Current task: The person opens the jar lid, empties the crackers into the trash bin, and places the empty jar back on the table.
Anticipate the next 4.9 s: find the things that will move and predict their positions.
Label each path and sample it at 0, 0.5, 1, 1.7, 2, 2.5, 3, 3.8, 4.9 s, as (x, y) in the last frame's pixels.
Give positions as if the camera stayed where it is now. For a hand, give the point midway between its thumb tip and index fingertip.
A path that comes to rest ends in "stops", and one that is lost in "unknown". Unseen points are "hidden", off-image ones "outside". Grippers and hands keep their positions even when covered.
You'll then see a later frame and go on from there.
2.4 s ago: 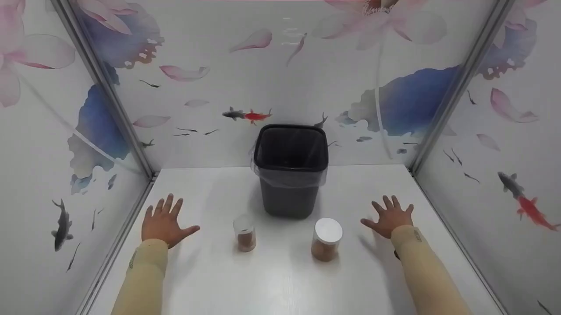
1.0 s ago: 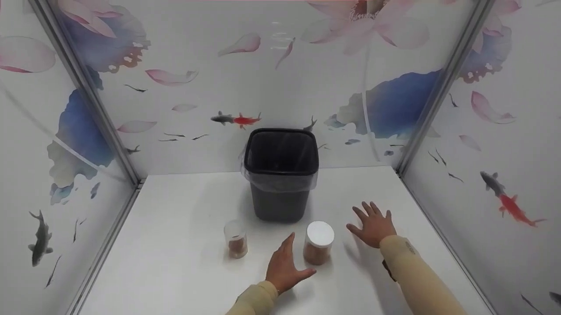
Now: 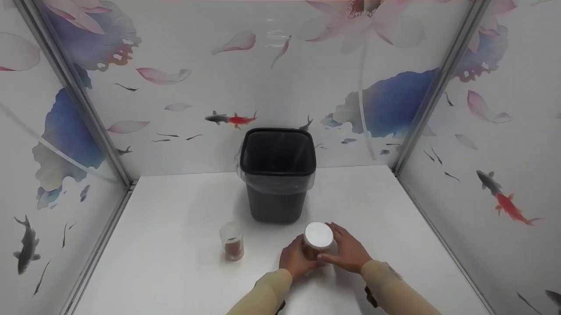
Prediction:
right hand: (326, 239) (322, 234) (320, 233) stops

